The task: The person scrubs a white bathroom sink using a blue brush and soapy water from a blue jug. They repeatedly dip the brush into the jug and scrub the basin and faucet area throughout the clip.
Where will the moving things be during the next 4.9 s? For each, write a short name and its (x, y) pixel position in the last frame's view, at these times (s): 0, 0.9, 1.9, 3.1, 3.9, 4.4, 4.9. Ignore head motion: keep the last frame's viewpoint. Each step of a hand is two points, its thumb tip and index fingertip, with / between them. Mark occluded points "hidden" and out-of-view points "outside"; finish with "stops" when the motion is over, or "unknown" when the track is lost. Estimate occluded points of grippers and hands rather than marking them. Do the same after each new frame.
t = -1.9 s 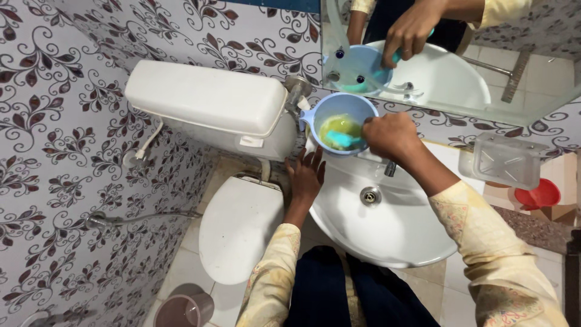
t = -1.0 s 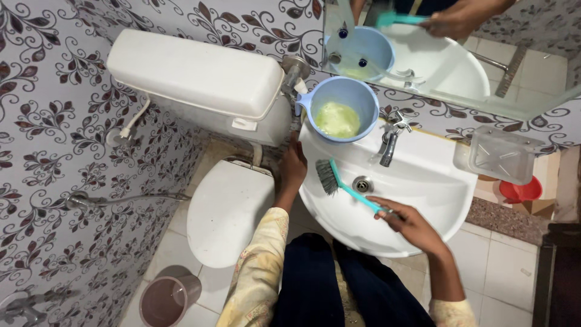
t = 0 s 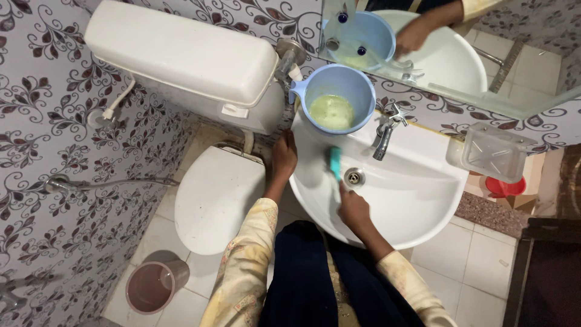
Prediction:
turquoise scrub brush: (341, 183) (331, 201) (351, 194) (325, 180) (354, 209) (338, 215) (338, 203)
right hand: (343, 204)/(338, 177) (344, 223)/(331, 195) (347, 207)/(345, 192) (328, 194)/(326, 174) (366, 222)/(356, 209) (352, 229)/(342, 214) (345, 215)/(339, 199)

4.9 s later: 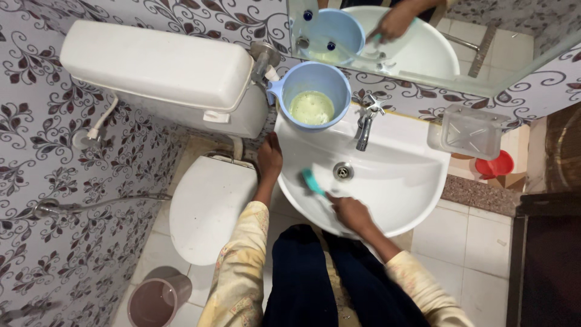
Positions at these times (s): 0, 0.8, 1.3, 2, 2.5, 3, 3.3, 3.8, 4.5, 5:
turquoise scrub brush: (328, 196) (320, 176) (336, 177) (343, 194) (376, 196) (383, 200) (319, 202) (317, 191) (396, 182) (320, 168)
right hand: (335, 207)/(328, 192) (326, 188)/(321, 173) (340, 187)/(336, 173) (345, 206)/(342, 192) (374, 206)/(370, 192) (384, 205)/(378, 191) (328, 213)/(320, 196) (322, 204)/(316, 182) (398, 183)/(387, 178) (328, 182)/(318, 163)

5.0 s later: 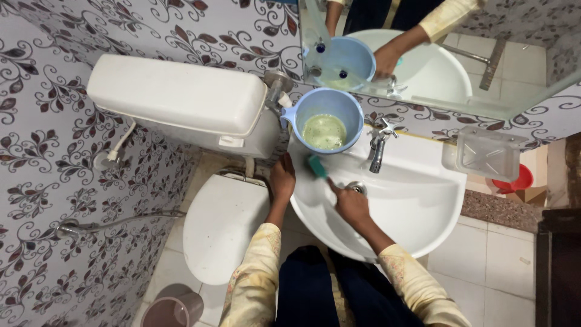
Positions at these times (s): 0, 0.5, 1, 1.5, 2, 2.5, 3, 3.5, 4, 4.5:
turquoise scrub brush: (332, 184) (363, 210) (352, 211) (361, 214) (362, 213) (367, 206) (353, 219) (364, 217) (404, 232) (410, 219)
left hand: (288, 154)/(290, 159) (290, 155)/(292, 161) (359, 206)/(351, 199) (365, 220)/(363, 204) (358, 223)/(365, 205) (363, 216)/(369, 198) (347, 227)/(358, 216) (362, 226)/(369, 217) (394, 239)/(402, 224) (406, 226)/(411, 209)
right hand: (341, 199)/(331, 179) (360, 218)/(363, 199) (361, 225)/(362, 208) (442, 219)/(457, 207) (441, 221)/(456, 212) (449, 223)/(459, 212) (453, 226)/(461, 215) (454, 227)/(463, 215) (451, 226)/(460, 214) (454, 228)/(473, 222)

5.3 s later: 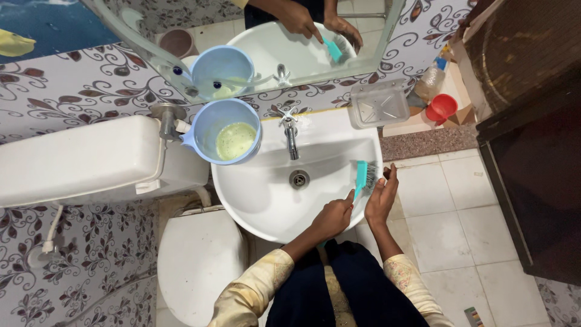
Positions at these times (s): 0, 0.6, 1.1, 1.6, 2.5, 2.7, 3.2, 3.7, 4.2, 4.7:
turquoise scrub brush: (354, 198) (347, 210) (297, 224) (290, 229) (300, 230) (294, 227) (312, 223) (299, 210) (279, 199) (278, 194)
left hand: (350, 208)/(352, 191) (340, 221)/(344, 203) (294, 235)/(302, 218) (287, 240)/(290, 234) (297, 235)/(300, 233) (290, 233)/(295, 231) (311, 227)/(314, 225) (298, 219)/(301, 213) (284, 204)/(284, 205) (283, 199)/(283, 201)

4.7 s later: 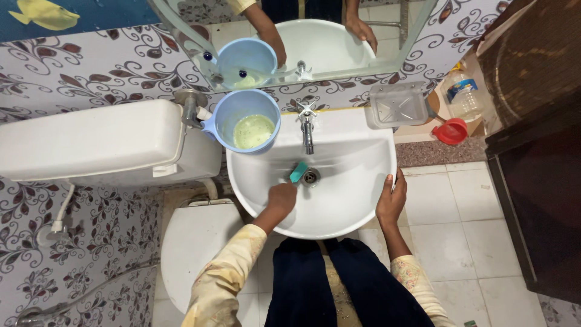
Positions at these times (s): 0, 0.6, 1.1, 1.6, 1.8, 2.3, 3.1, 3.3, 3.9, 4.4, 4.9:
turquoise scrub brush: (288, 187) (309, 201) (332, 165) (332, 165) (321, 181) (335, 183) (326, 184) (327, 182) (298, 202) (292, 197) (311, 178)
left hand: (292, 193)/(291, 195) (319, 196)/(313, 200) (281, 175)/(281, 180) (248, 169)/(223, 159) (239, 166)/(224, 160) (232, 163)/(223, 158) (232, 164)/(226, 158) (234, 165)/(227, 160) (236, 164)/(227, 160) (232, 164)/(227, 159) (229, 161)/(226, 158)
right hand: (389, 176)/(395, 167) (361, 182)/(381, 166) (317, 207)/(328, 186) (343, 174)/(337, 156) (333, 186)/(325, 175) (344, 190)/(336, 183) (329, 184)/(329, 184) (332, 189)/(323, 180) (307, 211)/(299, 198) (303, 206)/(293, 191) (319, 186)/(308, 173)

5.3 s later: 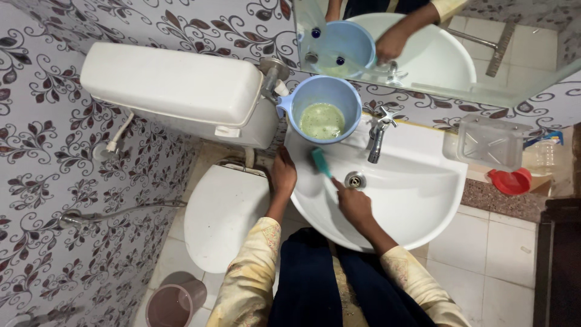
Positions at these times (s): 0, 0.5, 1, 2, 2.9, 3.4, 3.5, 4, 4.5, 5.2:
turquoise scrub brush: (335, 183) (332, 182) (318, 170) (394, 194) (339, 189) (335, 188) (321, 194) (315, 186) (324, 184) (320, 199)
right hand: (338, 194)/(333, 176) (334, 194)/(329, 175) (328, 186)/(320, 168) (401, 207)/(391, 189) (338, 202)/(333, 183) (342, 207)/(330, 181) (334, 213)/(322, 186) (324, 207)/(316, 179) (331, 205)/(320, 175) (332, 219)/(320, 192)

